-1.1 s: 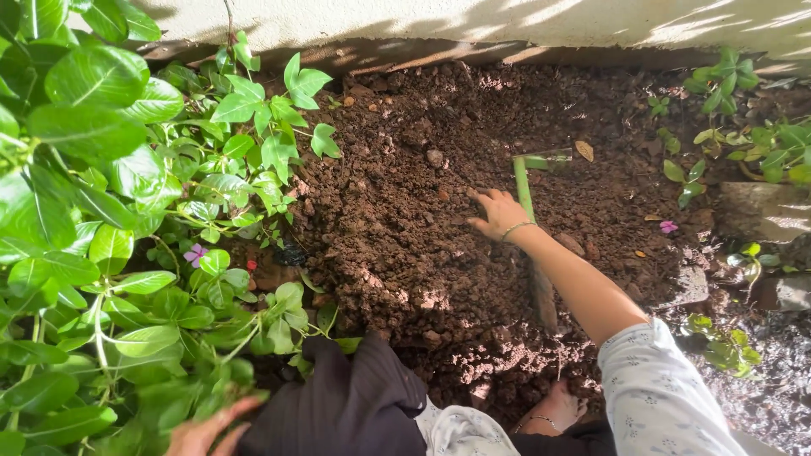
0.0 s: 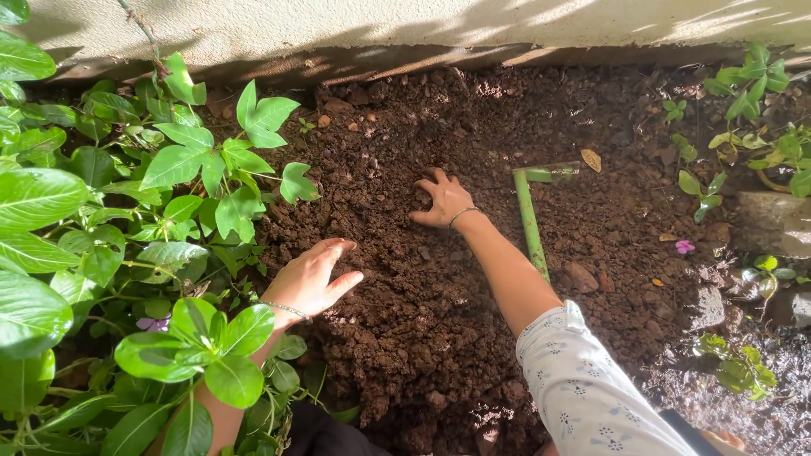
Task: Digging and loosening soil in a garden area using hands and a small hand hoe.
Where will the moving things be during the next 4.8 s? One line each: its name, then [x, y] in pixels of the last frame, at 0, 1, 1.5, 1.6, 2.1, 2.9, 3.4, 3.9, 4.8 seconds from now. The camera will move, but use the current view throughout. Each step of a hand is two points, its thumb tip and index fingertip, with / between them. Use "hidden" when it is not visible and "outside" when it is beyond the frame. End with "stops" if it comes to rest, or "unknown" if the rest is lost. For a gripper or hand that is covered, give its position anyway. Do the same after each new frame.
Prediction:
small hand hoe with green shaft: [533, 243] [533, 243] [533, 243] [533, 243] [533, 243] [533, 243] [533, 243] [533, 243] [596, 248]
left hand: [361, 272]/[349, 241] [355, 333]/[369, 271] [358, 340]/[368, 271] [357, 340]/[367, 272] [355, 341]/[365, 271] [358, 332]/[369, 265] stops
right hand: [413, 215]/[420, 177] [481, 338]/[470, 294] [450, 403]/[416, 363] [437, 300]/[425, 265] [445, 212]/[462, 182] [497, 263]/[500, 238] [518, 300]/[516, 270] [537, 358]/[539, 333] [589, 265]/[587, 255]

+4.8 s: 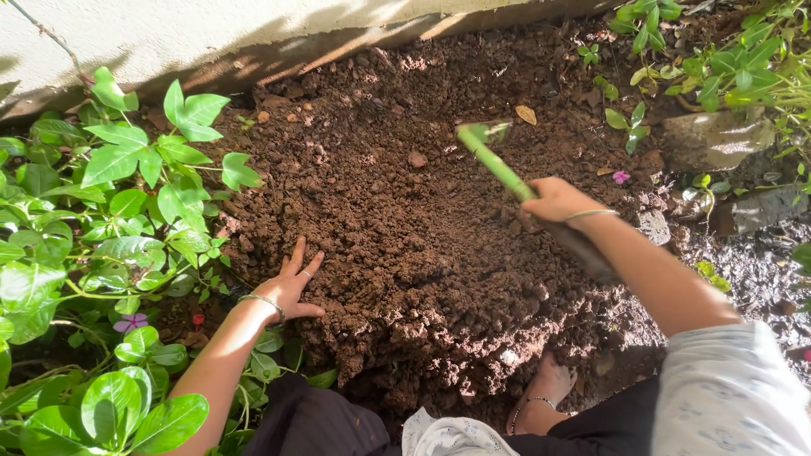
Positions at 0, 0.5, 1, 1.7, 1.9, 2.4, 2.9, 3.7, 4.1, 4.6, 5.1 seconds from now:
small hand hoe with green shaft: [522, 190] [539, 206] [635, 101] [532, 229] [608, 108] [490, 239] [550, 153] [493, 239] [628, 111] [492, 238] [486, 241]
right hand: [523, 209]/[522, 202] [554, 224]/[554, 224] [604, 200]/[634, 138] [546, 274]/[563, 229] [556, 215]/[609, 155] [499, 278]/[512, 237] [537, 240]/[577, 191] [492, 275]/[516, 237] [561, 211]/[621, 166] [521, 287]/[518, 252] [507, 293]/[532, 237]

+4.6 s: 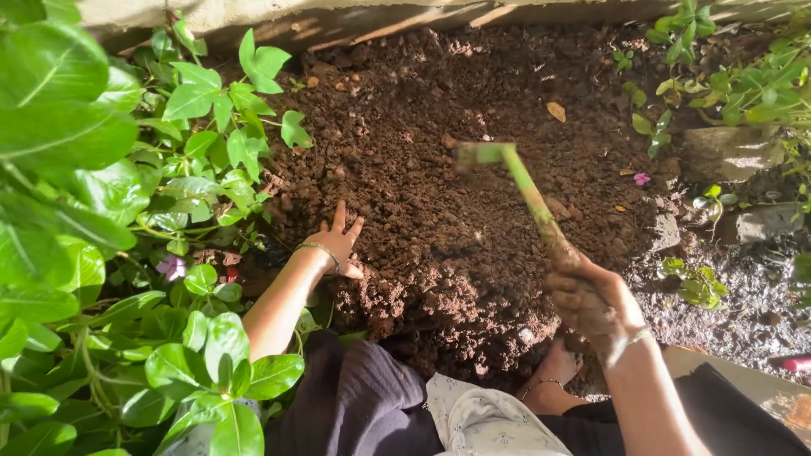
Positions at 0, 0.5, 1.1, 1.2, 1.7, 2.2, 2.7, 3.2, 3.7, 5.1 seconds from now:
small hand hoe with green shaft: [541, 215] [524, 223] [667, 119] [650, 119] [572, 153] [549, 209] [513, 194] [546, 122] [636, 100] [665, 99]
right hand: [559, 265]/[553, 236] [534, 277]/[564, 225] [576, 219]/[637, 158] [558, 216]/[621, 180] [575, 244]/[571, 194] [564, 271]/[557, 222] [503, 221]/[512, 205] [524, 173]/[549, 160] [570, 151]/[583, 138] [574, 141]/[591, 137]

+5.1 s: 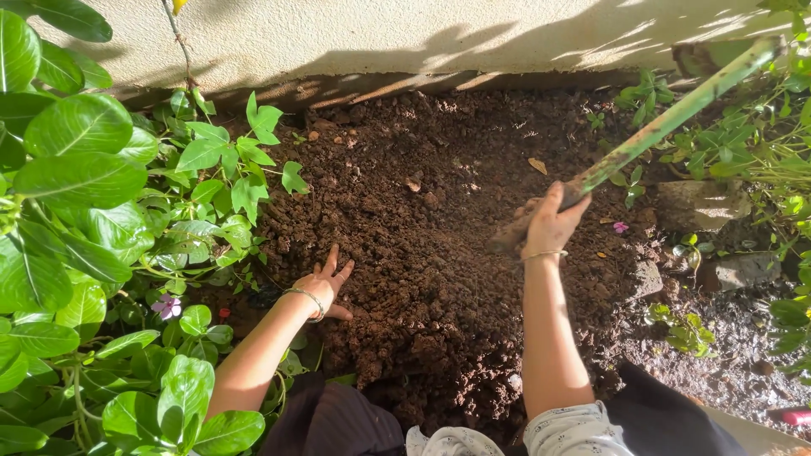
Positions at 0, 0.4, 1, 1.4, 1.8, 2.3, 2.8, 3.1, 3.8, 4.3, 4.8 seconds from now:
small hand hoe with green shaft: [627, 152] [501, 192] [483, 190] [609, 158] [502, 193] [464, 201] [580, 203] [549, 202] stops
left hand: [349, 324]/[352, 260] [350, 319]/[351, 257] [348, 319]/[349, 256] [350, 322]/[351, 259] [349, 316]/[348, 256] [347, 315]/[349, 255] [345, 317]/[346, 255] [338, 308]/[340, 262] [352, 311]/[349, 243] stops
right hand: [546, 188]/[563, 184] [503, 211]/[486, 209] [475, 212]/[465, 214] [526, 190]/[540, 187] [502, 210]/[489, 210] [449, 224]/[445, 223] [538, 228]/[561, 227] [468, 198]/[479, 181] [426, 153]/[431, 151] [424, 162]/[428, 153] [431, 159]/[437, 147]

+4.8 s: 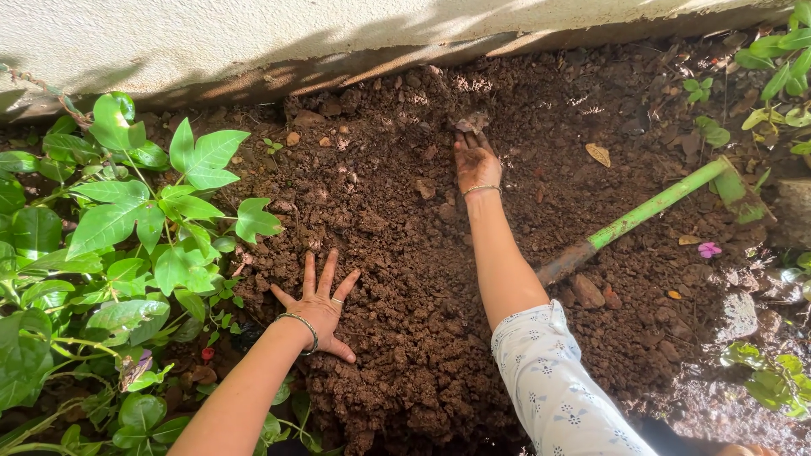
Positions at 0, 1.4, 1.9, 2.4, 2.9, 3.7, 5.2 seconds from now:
small hand hoe with green shaft: [626, 223] [626, 223] [626, 223] [629, 226] [705, 203] [626, 221] [476, 242]
muddy brown stone: [473, 124] [523, 269] [659, 355] [774, 428] stops
left hand: [352, 368]/[359, 273] [354, 357]/[358, 269] [357, 332]/[344, 260] [395, 322]/[345, 267] [399, 325]/[349, 269] [404, 323]/[351, 267] [407, 323]/[354, 267]
right hand: [471, 151]/[481, 131] [547, 297]/[521, 255] [771, 383]/[778, 379] [569, 240]/[589, 227] [674, 212]/[694, 197] [580, 290]/[574, 262] [474, 290]/[498, 244]

